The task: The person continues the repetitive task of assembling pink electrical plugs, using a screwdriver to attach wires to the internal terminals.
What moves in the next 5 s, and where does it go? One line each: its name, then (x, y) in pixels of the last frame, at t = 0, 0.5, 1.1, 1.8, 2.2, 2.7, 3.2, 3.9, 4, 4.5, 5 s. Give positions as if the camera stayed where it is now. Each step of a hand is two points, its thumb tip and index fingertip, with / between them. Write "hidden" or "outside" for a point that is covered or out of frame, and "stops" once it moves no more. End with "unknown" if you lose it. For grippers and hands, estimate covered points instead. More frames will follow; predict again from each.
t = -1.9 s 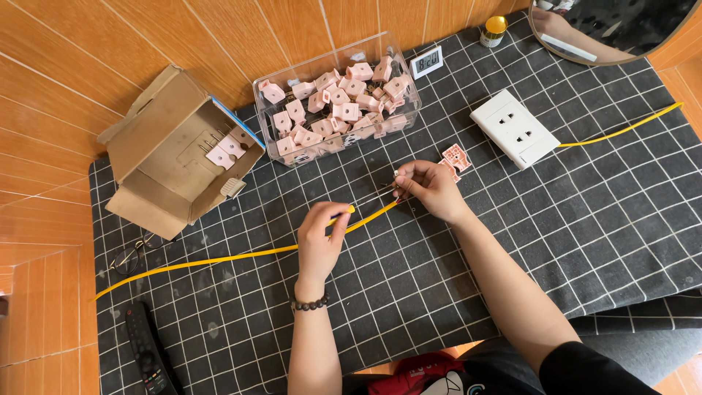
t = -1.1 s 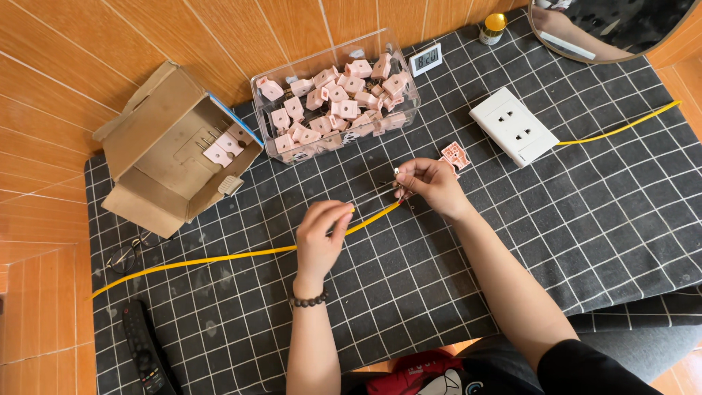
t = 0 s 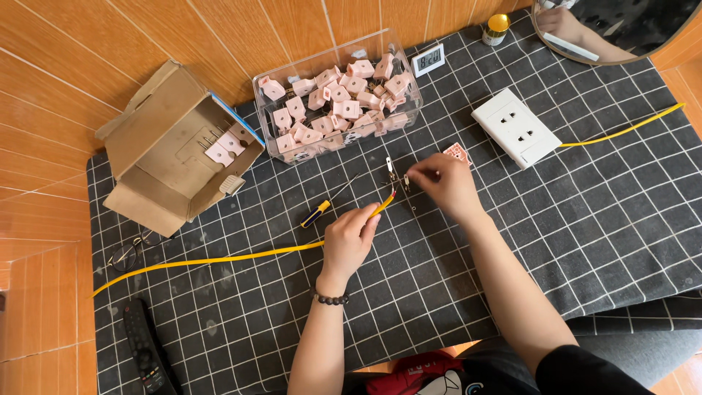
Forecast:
yellow and black screwdriver: (324, 206) (324, 206) (324, 206) (324, 206) (324, 206) (324, 206) (324, 206) (324, 206) (323, 207) (345, 227) (355, 233)
left hand: (380, 216)/(379, 204) (381, 216)/(381, 204) (378, 217)/(377, 207) (379, 217)/(378, 208) (377, 216)/(377, 207) (376, 216)/(376, 207) (373, 217)/(374, 207) (349, 209)/(347, 199) (328, 213)/(322, 195) (342, 212)/(334, 211) (372, 225)/(361, 218)
right hand: (406, 174)/(409, 172) (401, 186)/(401, 181) (407, 168)/(407, 166) (406, 172)/(402, 168) (406, 173)/(402, 169) (406, 175)/(404, 171) (403, 180)/(401, 172) (411, 186)/(404, 179) (412, 187)/(404, 180) (408, 181)/(399, 175) (406, 181)/(399, 175)

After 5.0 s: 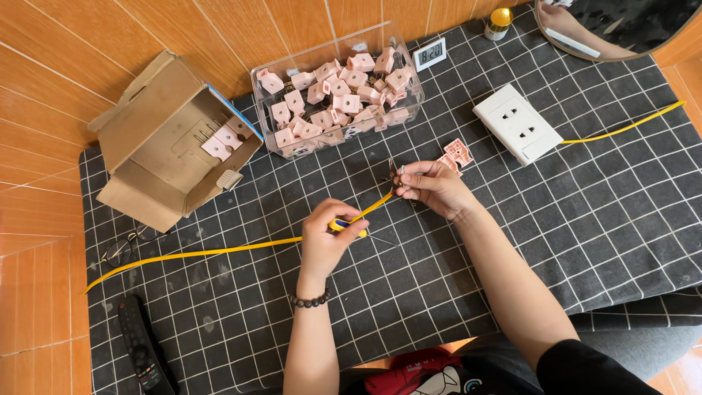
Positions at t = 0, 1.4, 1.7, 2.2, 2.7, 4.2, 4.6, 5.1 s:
yellow and black screwdriver: (353, 229) (342, 211) (340, 210) (341, 208) (345, 209) (345, 206) (322, 201) (321, 202)
left hand: (370, 221)/(360, 214) (349, 210)/(345, 201) (346, 210)/(343, 201) (347, 209)/(344, 198) (345, 205)/(342, 200) (344, 207)/(349, 198) (326, 205)/(323, 196) (370, 213)/(369, 199)

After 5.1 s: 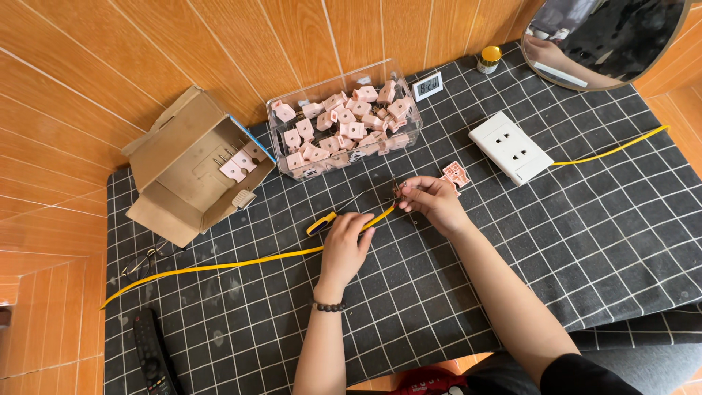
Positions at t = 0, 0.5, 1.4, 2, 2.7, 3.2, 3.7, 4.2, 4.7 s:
pink plug casing half: (456, 173) (444, 172) (423, 169) (422, 175) (418, 176) (402, 185) stops
pink plug casing half: (449, 183) (440, 185) (424, 188) (422, 194) stops
right hand: (403, 189)/(399, 186) (429, 185)/(434, 173) (424, 183)/(426, 166) (426, 186)/(429, 165) (416, 177)/(412, 176) (400, 193)/(392, 179) (395, 197)/(391, 182) (394, 192)/(392, 182) (392, 198)/(393, 184)

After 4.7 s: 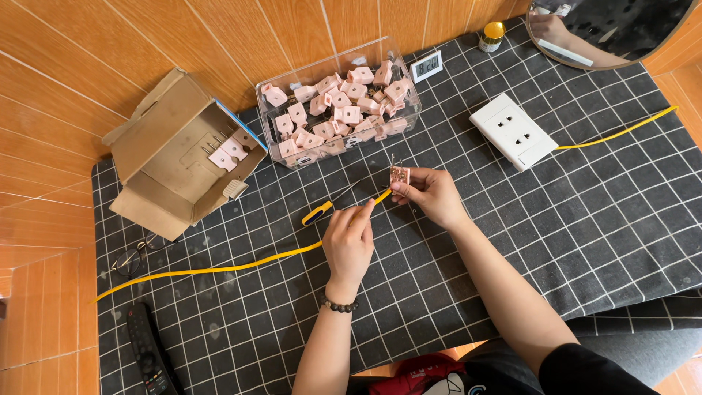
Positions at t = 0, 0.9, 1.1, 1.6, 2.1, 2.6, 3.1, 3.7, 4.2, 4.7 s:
yellow electrical cable: (247, 266) (249, 270) (249, 272) (250, 267) (240, 277) (244, 268) (245, 274) (243, 272) (241, 281) (245, 283)
pink plug casing half: (399, 178) (402, 178) (402, 178) (401, 181) (372, 215) (381, 193) (384, 188) (381, 195) (369, 216) (368, 216)
left hand: (365, 214)/(374, 201) (372, 216)/(383, 204) (379, 219)/(388, 205) (390, 218)/(385, 205) (370, 211)/(371, 199) (369, 211)/(369, 205) (376, 212)/(373, 208) (368, 210)/(362, 205) (363, 210)/(365, 200) (361, 209)/(359, 196)
right hand: (392, 186)/(392, 172) (402, 168)/(393, 172) (406, 166)/(396, 172) (402, 170)/(395, 183) (367, 224)/(365, 222) (375, 194)/(370, 203) (381, 186)/(374, 185) (379, 195)/(374, 190) (366, 222)/(362, 216) (362, 221)/(360, 219)

